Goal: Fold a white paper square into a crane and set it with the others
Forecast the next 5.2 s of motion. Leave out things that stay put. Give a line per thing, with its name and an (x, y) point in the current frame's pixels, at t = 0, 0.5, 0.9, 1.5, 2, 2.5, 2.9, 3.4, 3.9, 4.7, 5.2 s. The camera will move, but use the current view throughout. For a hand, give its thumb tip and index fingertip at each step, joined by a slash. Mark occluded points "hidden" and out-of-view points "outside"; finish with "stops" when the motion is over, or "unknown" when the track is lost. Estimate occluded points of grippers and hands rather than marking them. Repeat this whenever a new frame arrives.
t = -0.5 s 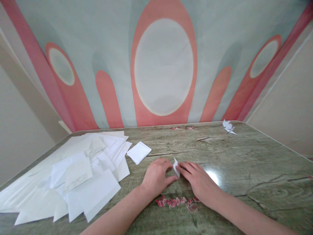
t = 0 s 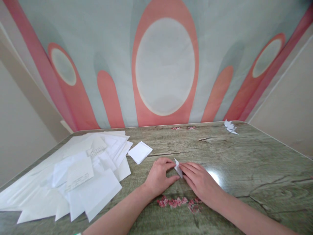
left hand: (179, 178)/(179, 168) (175, 171)/(177, 168) (177, 168)/(176, 169) (184, 179)/(178, 168) (183, 176)/(180, 168) (177, 170)/(180, 169) (175, 166)/(177, 167) stops
right hand: (185, 176)/(178, 168) (184, 176)/(178, 168) (186, 174)/(178, 168) (186, 174)/(178, 168) (188, 174)/(179, 167) (184, 176)/(178, 168) (182, 170)/(179, 168) (184, 170)/(179, 168) (181, 174)/(177, 169) stops

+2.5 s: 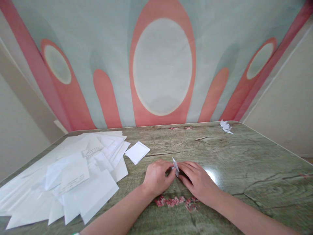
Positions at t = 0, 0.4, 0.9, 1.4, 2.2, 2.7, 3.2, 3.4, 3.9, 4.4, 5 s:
left hand: (175, 169)/(177, 169) (173, 166)/(175, 167) (172, 166)/(174, 167) (173, 167)/(176, 165) (173, 168)/(176, 165) (172, 168)/(175, 167) (170, 168)/(175, 168) (170, 169)/(175, 168) (172, 169)/(174, 169) (171, 170)/(175, 169) (171, 178)/(172, 174)
right hand: (181, 176)/(175, 168) (179, 170)/(176, 168) (181, 169)/(176, 168) (179, 173)/(174, 169) (179, 175)/(174, 171) (180, 175)/(176, 172) (180, 175)/(176, 171) (180, 175)/(174, 171) (180, 175)/(174, 174) (180, 176)/(174, 175) (179, 179)/(173, 175)

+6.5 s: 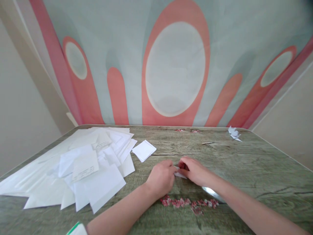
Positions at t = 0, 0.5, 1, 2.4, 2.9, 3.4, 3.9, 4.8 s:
partly folded white paper crane: (179, 172) (178, 164) (179, 167) (178, 164) (177, 168) (181, 167) (181, 163) (180, 172)
left hand: (172, 174)/(176, 176) (179, 167)/(174, 159) (180, 167)/(179, 171) (179, 163)/(177, 167) (179, 165)/(178, 168) (180, 167)/(178, 169) (177, 161)/(179, 166) (182, 173)/(178, 171)
right hand: (180, 171)/(180, 171) (182, 162)/(182, 165) (181, 165)/(181, 170) (179, 172)/(183, 178) (178, 170)/(182, 176) (183, 166)/(183, 172) (183, 162)/(181, 167) (180, 172)/(177, 173)

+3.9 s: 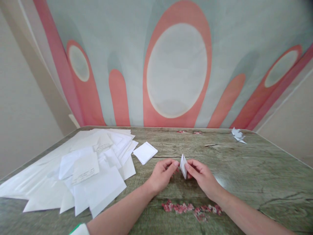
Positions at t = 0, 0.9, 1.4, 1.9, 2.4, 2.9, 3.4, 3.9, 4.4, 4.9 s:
partly folded white paper crane: (183, 166) (182, 176) (180, 172) (180, 169) (180, 168) (181, 165) (179, 169) (181, 174) stops
left hand: (179, 164)/(181, 169) (185, 177)/(180, 174) (185, 173)/(180, 174) (184, 172)/(180, 168) (184, 169)/(180, 168) (187, 176)/(184, 163) (183, 167)/(181, 172) (184, 172)/(183, 179) (185, 173)/(183, 179) (183, 171)/(184, 175)
right hand: (186, 165)/(184, 170) (183, 175)/(179, 177) (184, 174)/(186, 180) (184, 171)/(186, 178) (184, 171)/(186, 176) (184, 169)/(185, 174) (184, 171)/(186, 179) (187, 167)/(184, 163) (186, 169)/(184, 166) (188, 169)/(186, 170)

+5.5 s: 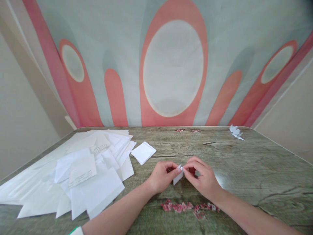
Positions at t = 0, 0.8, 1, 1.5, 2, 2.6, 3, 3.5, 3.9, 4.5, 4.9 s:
partly folded white paper crane: (178, 174) (177, 174) (177, 174) (178, 167) stops
right hand: (186, 170)/(185, 172) (186, 172)/(184, 173) (186, 172)/(184, 173) (187, 163)/(185, 169) (183, 166)/(184, 172) (183, 166)/(185, 172) (182, 166)/(183, 171) (183, 169)/(182, 174) stops

